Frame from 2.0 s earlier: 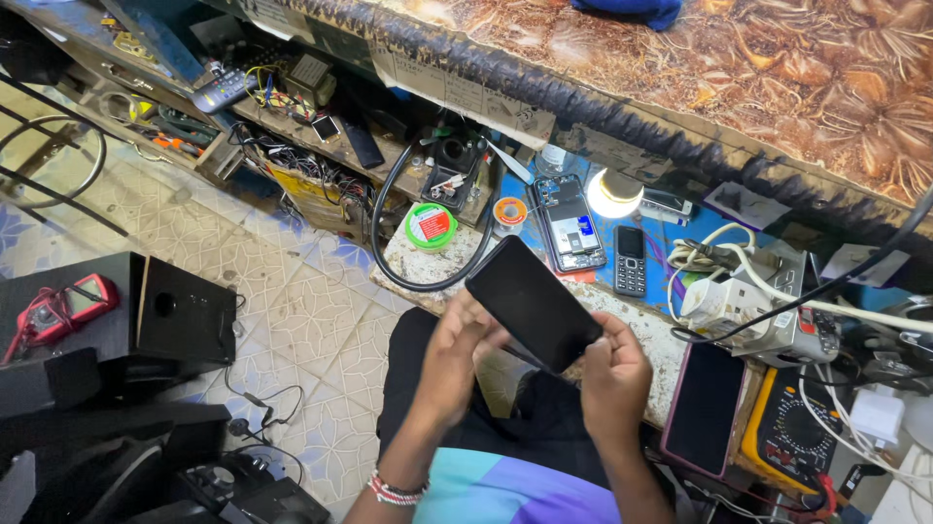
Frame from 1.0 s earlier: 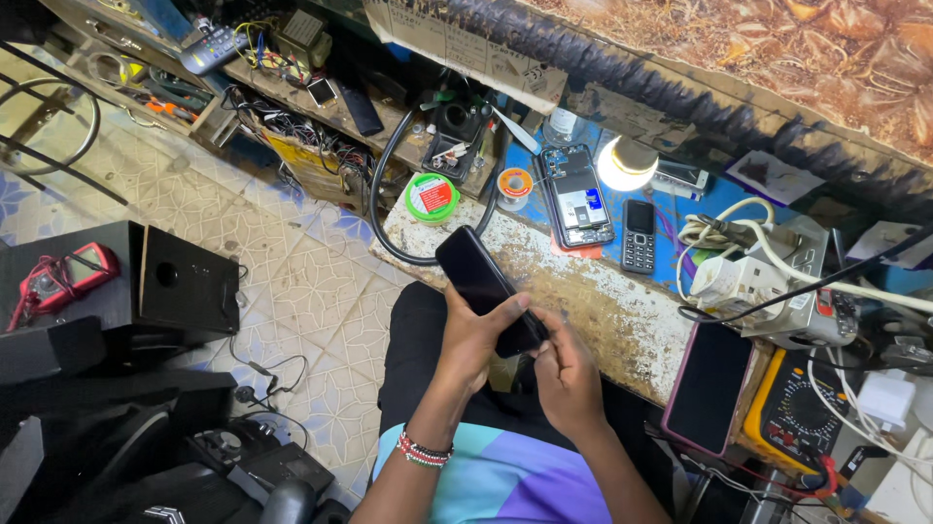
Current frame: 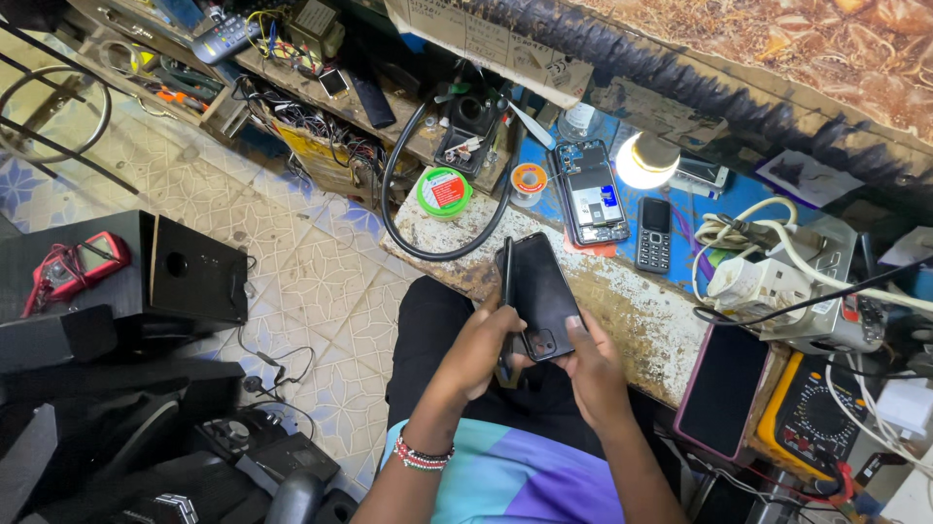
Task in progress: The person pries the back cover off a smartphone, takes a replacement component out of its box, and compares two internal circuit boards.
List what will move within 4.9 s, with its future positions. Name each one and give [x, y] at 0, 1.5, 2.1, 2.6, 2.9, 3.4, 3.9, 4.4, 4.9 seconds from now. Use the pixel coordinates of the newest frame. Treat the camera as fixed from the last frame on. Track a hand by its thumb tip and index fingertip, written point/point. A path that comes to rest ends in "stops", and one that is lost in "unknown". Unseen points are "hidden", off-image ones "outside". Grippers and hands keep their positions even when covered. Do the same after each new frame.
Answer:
black smartphone: [506, 303] [506, 384] [533, 406] [530, 351] [526, 349] [513, 344] [513, 340] [514, 335] [506, 312]
thin metal SIM ejector pin: hidden hidden hidden outside outside outside outside [723, 368] [558, 360]
left hand: [527, 324]/[517, 287] [479, 386]/[557, 378] [500, 400]/[559, 358] [530, 361]/[540, 328] [525, 359]/[536, 324] [511, 354]/[523, 317] [514, 352]/[520, 313] [518, 356]/[518, 312] [531, 342]/[515, 307]
right hand: [574, 320]/[558, 303] outside/[633, 515] [598, 409]/[588, 389] outside outside outside outside [764, 371]/[752, 360] [575, 378]/[576, 358]

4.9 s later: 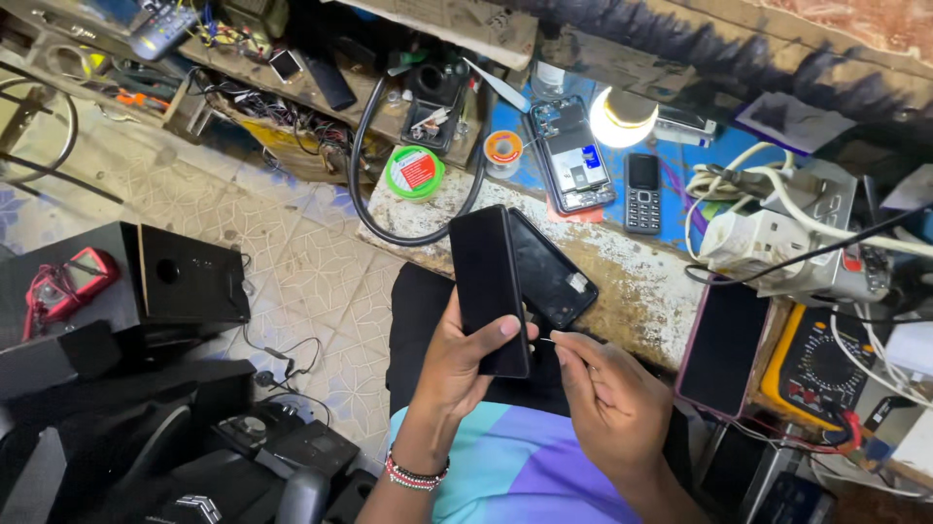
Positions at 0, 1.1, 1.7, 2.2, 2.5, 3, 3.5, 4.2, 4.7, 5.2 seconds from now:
black smartphone: [488, 291] [497, 279] [491, 274] [496, 278] [492, 274] [498, 279] [483, 275] [501, 287] stops
thin metal SIM ejector pin: [544, 338] [541, 330] [539, 324] [535, 330] [543, 328] [538, 332] [533, 334] [523, 352] [524, 347] [519, 341]
left hand: [516, 321]/[499, 284] [528, 307]/[506, 266] [520, 300]/[499, 268] [520, 307]/[506, 264] [521, 302]/[503, 260] [524, 307]/[504, 261] [508, 307]/[494, 272] [508, 318]/[510, 286] [512, 315]/[515, 286] [512, 310]/[515, 282]
right hand: [563, 356]/[562, 335] [556, 339]/[548, 326] [551, 332]/[546, 320] [558, 339]/[542, 321] [557, 337]/[556, 328] [549, 339]/[544, 327] [554, 347]/[551, 324] [550, 366]/[542, 351] [544, 359]/[537, 341] [540, 351]/[533, 335]

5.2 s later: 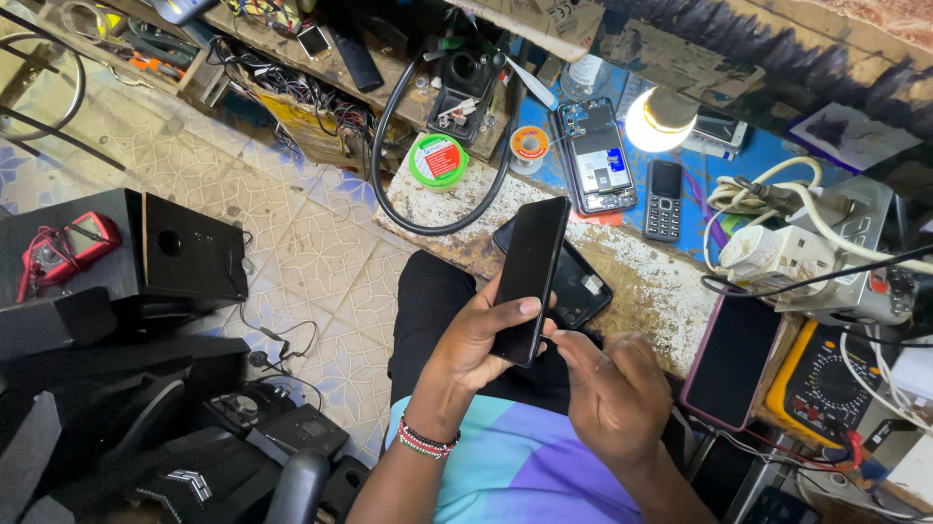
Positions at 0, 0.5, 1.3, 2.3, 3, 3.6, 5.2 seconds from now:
black smartphone: [531, 279] [505, 280] [505, 260] [510, 228] [484, 232] [514, 256] [489, 282]
left hand: [536, 307]/[538, 280] [518, 310]/[516, 286] [543, 293]/[515, 257] [538, 246]/[515, 227] [508, 246]/[487, 225] [535, 267]/[521, 250] [511, 294]/[499, 289]
right hand: [567, 349]/[562, 333] outside [571, 323]/[559, 314] [557, 276]/[552, 268] [566, 263]/[566, 261] [547, 332]/[548, 314] [867, 468]/[812, 401]

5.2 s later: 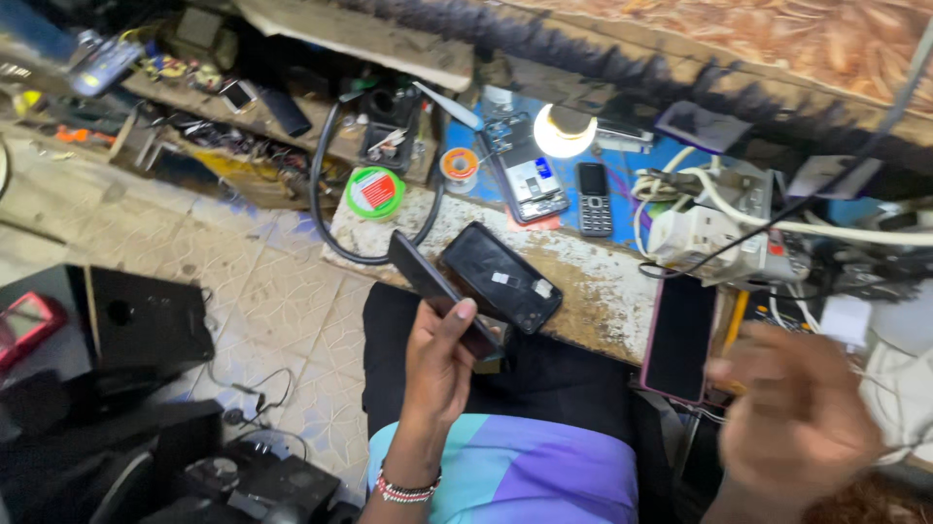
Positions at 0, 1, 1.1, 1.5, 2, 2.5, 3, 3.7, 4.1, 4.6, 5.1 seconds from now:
black smartphone: [445, 295] [421, 297] [421, 297] [406, 306] [412, 308] [447, 338] [462, 368] [459, 354] [460, 351] [462, 375] [448, 362]
thin metal pry blade: hidden [505, 338] [506, 339] [500, 325] [506, 317] [513, 321] [489, 326] [506, 340] [501, 326] [496, 342] [483, 347]
left hand: [467, 304]/[456, 300] [462, 303]/[437, 292] [463, 303]/[436, 292] [461, 301]/[418, 291] [470, 303]/[423, 303] [457, 319]/[457, 308] [474, 338]/[475, 326] [491, 358]/[469, 343] [493, 356]/[470, 338] [469, 336]/[468, 326] [448, 320]/[446, 307]
right hand: [796, 418]/[747, 364] [517, 354]/[516, 336] [516, 354]/[516, 336] [512, 338]/[506, 327] [507, 329]/[509, 321] [528, 343]/[518, 317] [501, 348]/[503, 323] [524, 351]/[516, 334] [507, 344]/[513, 328] [508, 355]/[509, 336] [491, 366]/[493, 350]

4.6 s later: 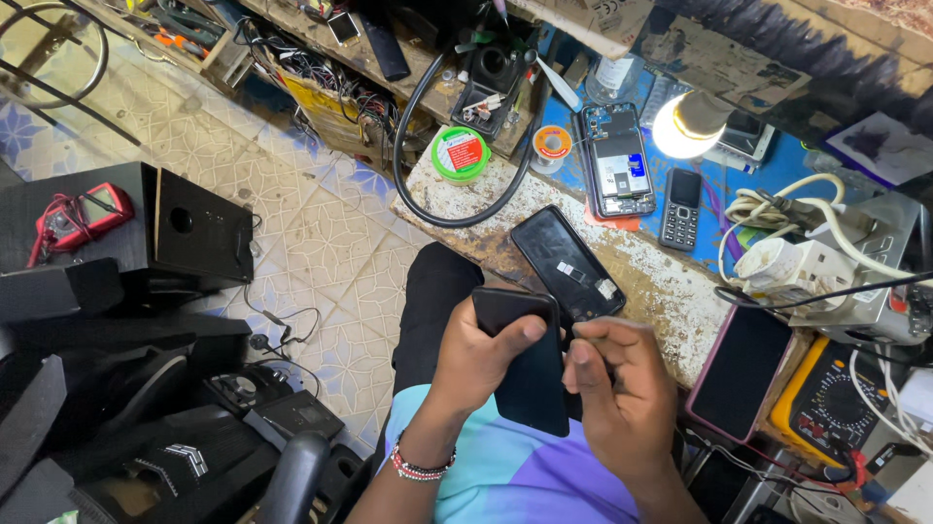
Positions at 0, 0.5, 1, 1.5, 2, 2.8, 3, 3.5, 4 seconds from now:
black smartphone: [525, 360] [513, 343] [508, 316] [492, 323] [517, 302] [509, 298] [503, 291] [523, 281] [511, 282]
thin metal pry blade: [570, 335] [552, 336] [552, 319] [544, 334] [551, 339] [560, 345] [561, 353] [579, 353] [579, 359]
left hand: [544, 322]/[537, 312] [525, 302]/[519, 288] [542, 305]/[522, 295] [483, 264]/[478, 256] [548, 304]/[516, 261] [550, 308]/[507, 250] [544, 302]/[498, 235] [563, 323]/[515, 247] [557, 321]/[518, 276]
right hand: [582, 350]/[583, 332] [558, 357]/[561, 341] [555, 338]/[553, 329] [574, 357]/[546, 331] [560, 351]/[550, 328] [553, 356]/[541, 318] [549, 354]/[538, 327] [568, 335]/[555, 324] [566, 335]/[551, 329]

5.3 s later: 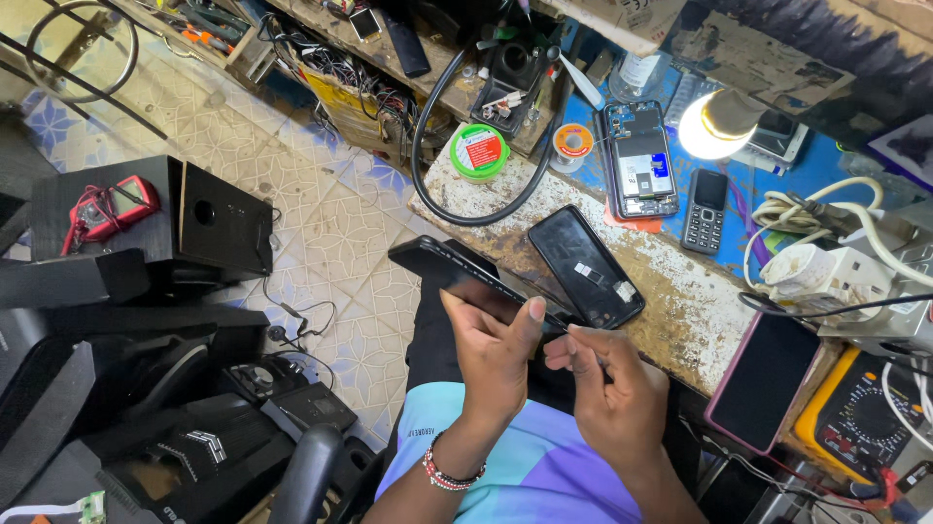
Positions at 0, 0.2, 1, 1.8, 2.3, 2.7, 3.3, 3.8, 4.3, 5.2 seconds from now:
black smartphone: [471, 285] [474, 293] [484, 274] [494, 278] [491, 281] [476, 287] [468, 294] [473, 281] [516, 274] [562, 305]
left hand: [538, 300]/[488, 300] [544, 301]/[490, 281] [536, 294]/[500, 291] [517, 279]/[534, 306] [517, 284]/[511, 291] [517, 292]/[497, 286] [511, 295]/[479, 296] [528, 289]/[486, 291] [562, 313]/[536, 269] [556, 357]/[534, 259]
right hand: [576, 345]/[572, 332] [568, 338]/[577, 328] [575, 349]/[576, 337] [570, 344]/[577, 328] [571, 350]/[577, 330] [575, 350]/[573, 329] [567, 335]/[561, 326] [571, 330]/[567, 325] [599, 339]/[582, 306] [637, 312]/[616, 283]

